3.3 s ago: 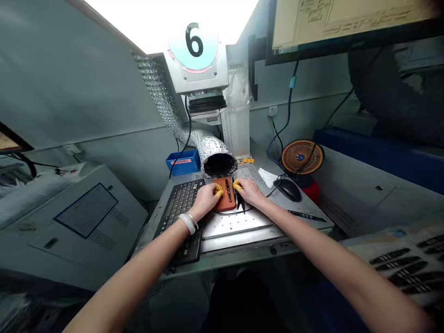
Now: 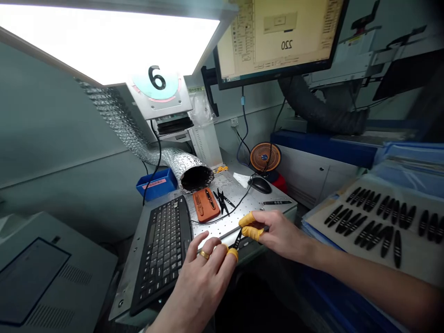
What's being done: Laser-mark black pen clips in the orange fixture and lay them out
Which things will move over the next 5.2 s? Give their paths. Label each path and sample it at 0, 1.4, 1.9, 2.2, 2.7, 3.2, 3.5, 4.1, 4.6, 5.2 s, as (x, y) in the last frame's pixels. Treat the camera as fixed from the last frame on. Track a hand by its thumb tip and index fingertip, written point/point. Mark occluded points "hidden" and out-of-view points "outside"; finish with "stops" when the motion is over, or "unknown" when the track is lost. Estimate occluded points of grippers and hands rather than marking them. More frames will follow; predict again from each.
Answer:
black pen clip: (237, 240) (412, 244) (412, 244) (418, 247) (410, 255) (410, 255) (410, 255) (410, 255) hidden hidden
right hand: (243, 233)/(241, 232) (428, 229)/(417, 227) (423, 230)/(415, 230) (416, 224)/(408, 224) (275, 200)/(270, 198) (228, 199)/(226, 199) (227, 199)/(223, 200) (227, 196)/(224, 199) (228, 198)/(224, 201) (232, 193)/(226, 196)

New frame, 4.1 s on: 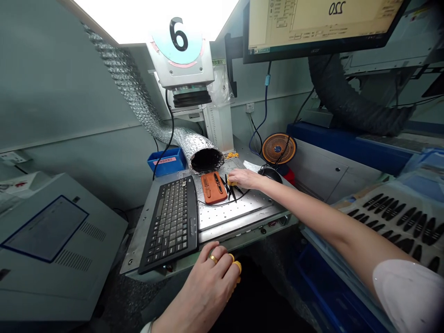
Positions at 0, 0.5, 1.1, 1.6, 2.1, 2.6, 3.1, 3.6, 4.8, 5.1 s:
black pen clip: (219, 183) (219, 183) (219, 183) (219, 183) (219, 183) (219, 183) (219, 183) (218, 185) (199, 192) hidden
black pen clip: hidden hidden (236, 186) (233, 207) (238, 205) (240, 183) (235, 183) (231, 184) (219, 186) (219, 187)
left hand: (232, 273)/(236, 280) (238, 273)/(240, 279) (238, 255)/(237, 257) (241, 216)/(243, 223) (245, 210)/(246, 217) (217, 201)/(217, 203) (207, 189)/(207, 190) (214, 182)/(212, 184) (198, 189)/(197, 192) (188, 192)/(188, 194)
right hand: (234, 182)/(231, 184) (235, 184)/(232, 186) (241, 179)/(235, 181) (238, 203)/(235, 203) (241, 199)/(239, 201) (242, 180)/(239, 180) (236, 178)/(233, 180) (233, 177)/(230, 179) (220, 180)/(220, 181) (219, 181)/(219, 182)

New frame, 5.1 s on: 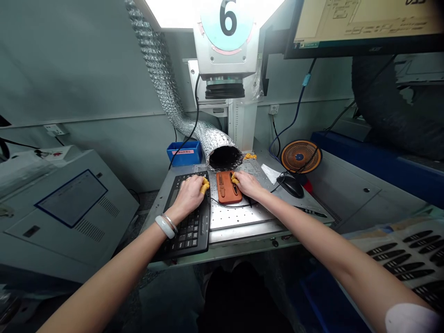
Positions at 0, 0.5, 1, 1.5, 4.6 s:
left hand: (204, 186)/(204, 188) (192, 182)/(196, 181) (200, 185)/(204, 185) (241, 244)/(245, 247) (247, 253)/(250, 255)
right hand: (236, 180)/(235, 181) (237, 181)/(235, 178) (249, 188)/(243, 185) (270, 224)/(262, 214) (386, 233)/(366, 217)

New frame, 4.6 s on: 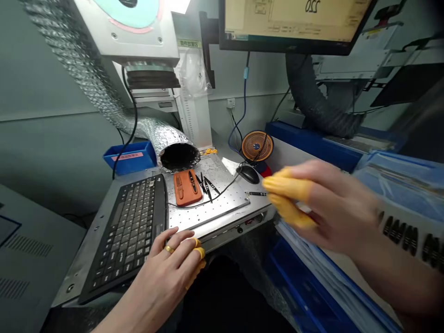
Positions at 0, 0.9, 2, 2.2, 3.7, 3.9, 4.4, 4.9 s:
black pen clip: hidden (210, 180) (202, 184) stops
left hand: (199, 259)/(204, 259) (181, 241)/(182, 240) (179, 193)/(178, 195) (180, 192)/(179, 194) (184, 185)/(183, 187) (184, 185)/(183, 187) (185, 185)/(183, 186) (189, 180)/(188, 182)
right hand: (291, 210)/(278, 200) (212, 177)/(210, 179) (203, 178)/(200, 179) stops

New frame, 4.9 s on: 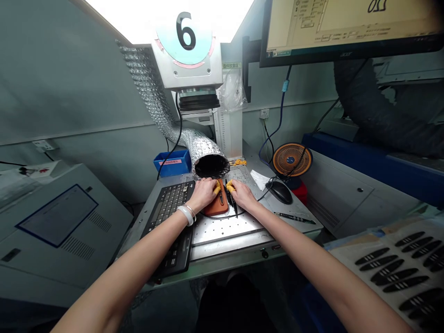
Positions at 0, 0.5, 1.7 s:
black pen clip: (221, 195) (203, 197) hidden
left hand: (218, 188)/(216, 190) (200, 194)/(199, 195) (170, 197)/(173, 196)
right hand: (230, 187)/(228, 189) (224, 189)/(223, 191) (221, 195)/(221, 192)

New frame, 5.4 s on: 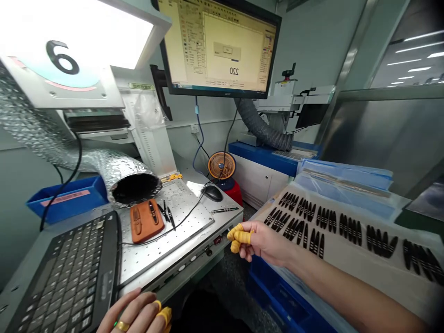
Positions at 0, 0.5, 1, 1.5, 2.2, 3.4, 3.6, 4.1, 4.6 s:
right hand: (234, 237)/(230, 242) (193, 220)/(200, 222) (176, 219)/(174, 220) (179, 216)/(179, 217) (184, 208)/(184, 210) (176, 210)/(175, 211) stops

